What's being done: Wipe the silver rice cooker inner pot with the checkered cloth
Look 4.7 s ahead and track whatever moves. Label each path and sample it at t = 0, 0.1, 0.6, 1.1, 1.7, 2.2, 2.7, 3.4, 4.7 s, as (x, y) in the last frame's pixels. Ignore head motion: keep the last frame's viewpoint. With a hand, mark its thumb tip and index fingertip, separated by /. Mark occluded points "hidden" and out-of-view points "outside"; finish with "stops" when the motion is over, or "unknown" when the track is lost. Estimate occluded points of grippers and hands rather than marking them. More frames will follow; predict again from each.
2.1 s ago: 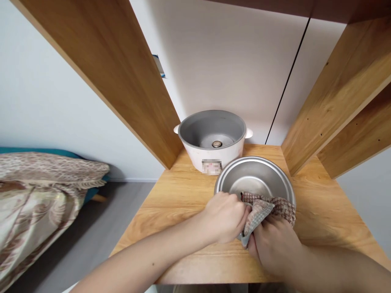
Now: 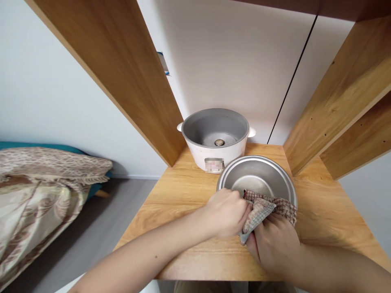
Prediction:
right hand: (251, 231)/(250, 227) (252, 231)/(252, 228) (252, 231)/(252, 228) (254, 232)/(255, 229) (254, 233)/(256, 229) (253, 232)/(255, 228) (253, 228)/(256, 228) (254, 231)/(258, 230) (252, 229)/(254, 227)

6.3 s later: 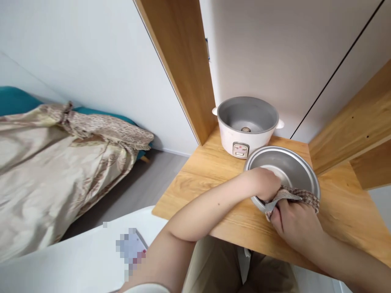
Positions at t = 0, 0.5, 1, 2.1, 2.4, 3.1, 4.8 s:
left hand: (273, 194)/(270, 193) (275, 184)/(272, 185) (275, 184)/(274, 186) (278, 178)/(274, 180) (276, 178)/(275, 182) (270, 191)/(266, 195) unknown

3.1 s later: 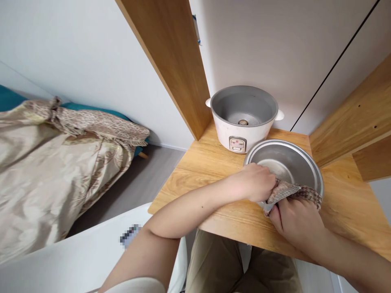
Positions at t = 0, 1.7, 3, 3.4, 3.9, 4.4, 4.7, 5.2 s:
brown checkered cloth: (291, 192) (293, 192) (291, 188) (291, 188) (291, 188) (292, 188) (292, 184) (293, 184)
right hand: (274, 204)/(279, 207) (279, 203)/(283, 209) (279, 203)/(279, 202) (275, 203)/(275, 202) (274, 202)/(275, 201) (275, 201)/(277, 201) (280, 199)/(281, 201) (280, 200)/(282, 201)

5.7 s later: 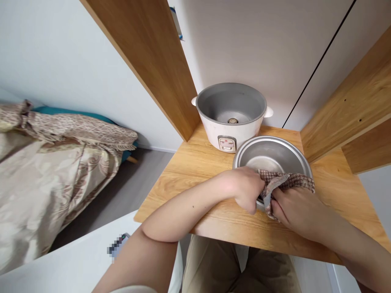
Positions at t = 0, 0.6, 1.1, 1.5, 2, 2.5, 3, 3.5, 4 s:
left hand: (253, 210)/(253, 201) (253, 209)/(251, 201) (252, 209)/(252, 201) (254, 212)/(254, 201) (260, 215)/(258, 202) (260, 214)/(257, 201) (261, 213)/(257, 202) stops

